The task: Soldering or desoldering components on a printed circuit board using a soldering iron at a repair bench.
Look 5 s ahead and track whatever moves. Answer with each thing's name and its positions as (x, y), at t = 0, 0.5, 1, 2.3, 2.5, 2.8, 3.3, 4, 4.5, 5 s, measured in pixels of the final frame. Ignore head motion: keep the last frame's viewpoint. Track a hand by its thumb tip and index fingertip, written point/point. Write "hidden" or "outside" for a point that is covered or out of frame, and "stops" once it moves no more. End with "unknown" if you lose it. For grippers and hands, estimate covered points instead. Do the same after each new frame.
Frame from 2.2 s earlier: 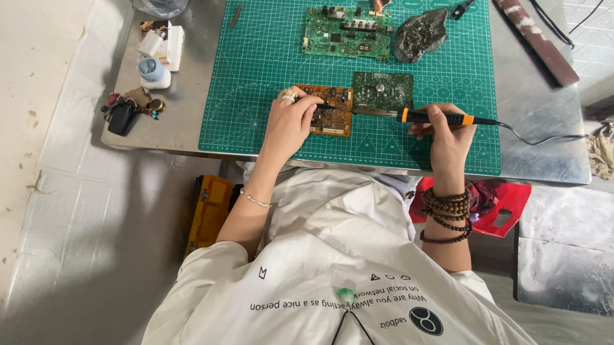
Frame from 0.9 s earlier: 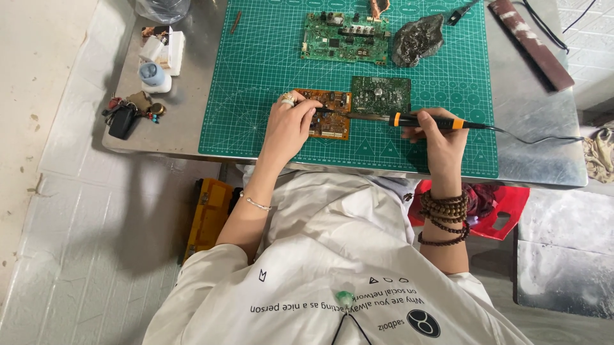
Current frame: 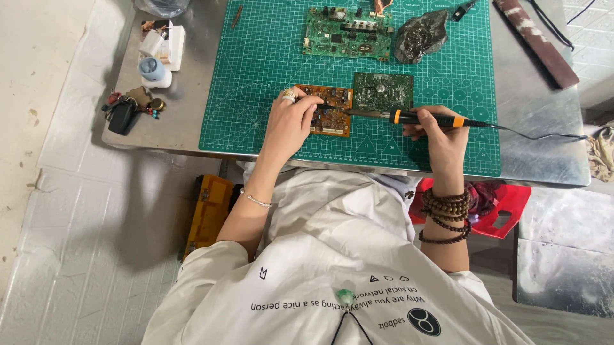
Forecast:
black and orange soldering iron: (413, 118) (417, 118) (416, 115) (410, 121) (408, 120) (408, 123) (406, 131) (406, 135) (411, 134) (405, 126)
left hand: (312, 104)/(322, 106) (312, 105)/(322, 107) (305, 100)/(314, 101) (322, 109)/(326, 109) (324, 111)/(325, 110) (325, 113)/(325, 110) (320, 113)/(325, 113) (322, 110)/(324, 114) (326, 125)/(327, 115) (326, 124)/(326, 111)
right hand: (419, 109)/(411, 112) (424, 108)/(416, 112) (425, 105)/(416, 109) (413, 113)/(405, 114) (413, 114)/(402, 114) (423, 116)/(412, 118) (425, 126)/(412, 126) (444, 136)/(429, 134) (449, 138)/(435, 132) (444, 123)/(425, 126)

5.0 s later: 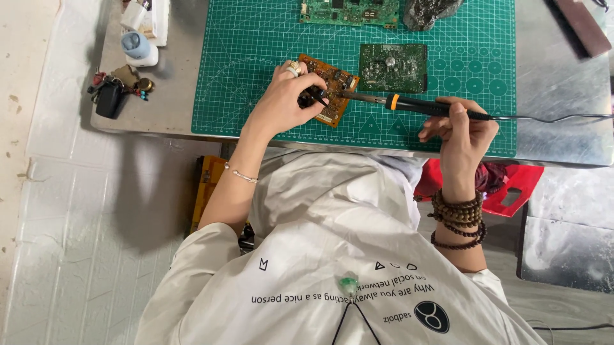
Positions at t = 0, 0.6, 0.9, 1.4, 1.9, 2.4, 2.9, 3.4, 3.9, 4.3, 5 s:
black and orange soldering iron: (413, 104) (411, 88) (413, 108) (412, 111) (412, 94) (415, 104) (411, 102) (414, 106) (414, 104) (414, 102) (412, 92)
right hand: (457, 101)/(435, 104) (450, 68)/(430, 89) (450, 103)/(432, 105) (446, 110)/(431, 112) (447, 78)/(435, 95) (450, 96)/(434, 100) (445, 95)/(432, 93) (441, 99)/(422, 97) (436, 103)/(419, 97) (436, 96)/(426, 97) (432, 96)/(434, 102)

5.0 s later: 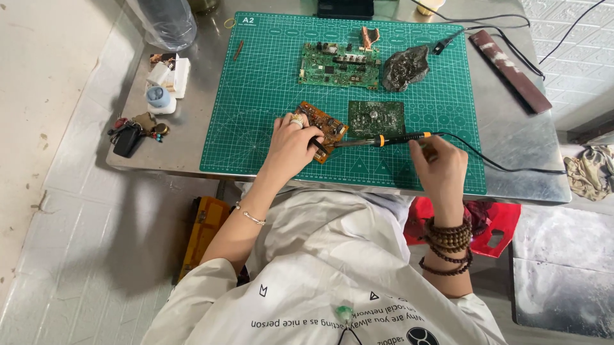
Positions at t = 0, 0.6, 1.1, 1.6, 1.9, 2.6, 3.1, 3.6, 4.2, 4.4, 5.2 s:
black and orange soldering iron: (393, 139) (401, 143) (400, 144) (400, 145) (400, 144) (399, 140) (391, 140) (386, 147) stops
black tweezers: (316, 144) (327, 132) (329, 130) (325, 131) (323, 136) (301, 144) (298, 143) stops
left hand: (318, 144)/(318, 141) (322, 139)/(316, 137) (322, 142)/(313, 137) (322, 140)/(314, 136) (323, 141)/(320, 136) (313, 154)/(310, 132) (309, 148)/(309, 132) (308, 144)/(309, 131) (294, 127)/(297, 117) (297, 130)/(299, 117) (297, 132)/(301, 116)
right hand: (410, 142)/(412, 147) (392, 148)/(404, 138) (391, 149)/(403, 139) (390, 149)/(403, 139) (389, 149)/(403, 139) (390, 147)/(398, 133) (385, 145)/(387, 131) (376, 151)/(377, 137) stops

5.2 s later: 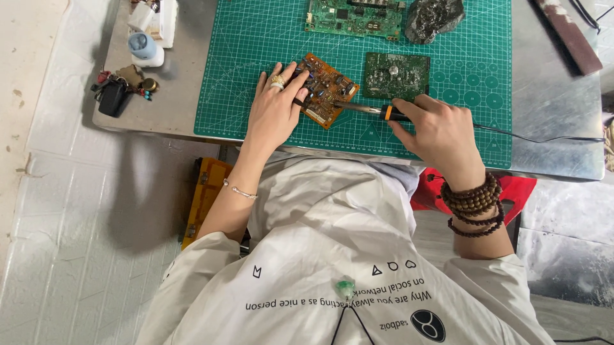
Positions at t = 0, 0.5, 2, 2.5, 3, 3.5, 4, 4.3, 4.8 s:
black and orange soldering iron: (404, 115) (408, 112) (405, 109) (402, 108) (402, 115) (398, 127) (400, 116) (398, 106) (401, 110)
left hand: (302, 92)/(307, 72) (302, 92)/(307, 73) (296, 97)/(310, 72) (297, 95)/(309, 72) (298, 94)/(309, 72) (300, 94)/(309, 73) (299, 96)/(309, 73) (297, 95)/(310, 72) (292, 101)/(309, 72)
right hand: (390, 117)/(395, 102) (396, 111)/(401, 98) (388, 114)/(394, 94) (379, 110)/(393, 92) (381, 114)/(390, 97) (379, 126)/(389, 108) (385, 119)/(390, 99) (383, 108)/(395, 100) (383, 117)/(389, 93)

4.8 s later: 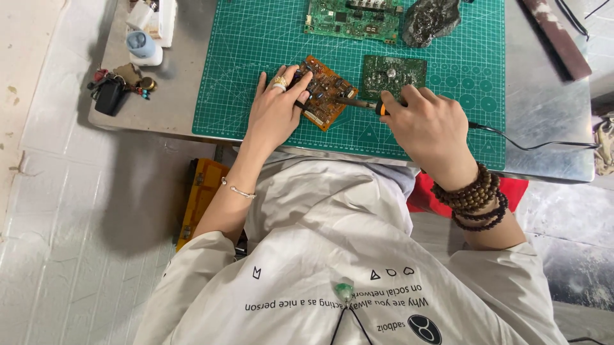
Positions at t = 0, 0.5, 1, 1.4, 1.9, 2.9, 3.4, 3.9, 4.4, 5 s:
black and orange soldering iron: (400, 112) (398, 119) (397, 125) (396, 127) (398, 125) (390, 133) stops
left hand: (292, 102)/(309, 73) (305, 93)/(312, 75) (300, 95)/(309, 74) (299, 95)/(309, 74) (300, 95)/(308, 74) (297, 98)/(309, 73) (297, 95)/(308, 72) (306, 92)/(312, 74) stops
right hand: (382, 119)/(388, 95) (388, 120)/(388, 106) (379, 122)/(385, 105) (378, 124)/(386, 107) (379, 125)/(389, 110) (372, 132)/(384, 116) (370, 132)/(382, 116) (373, 134)/(386, 116) (372, 137)/(387, 125) (374, 140)/(387, 129)

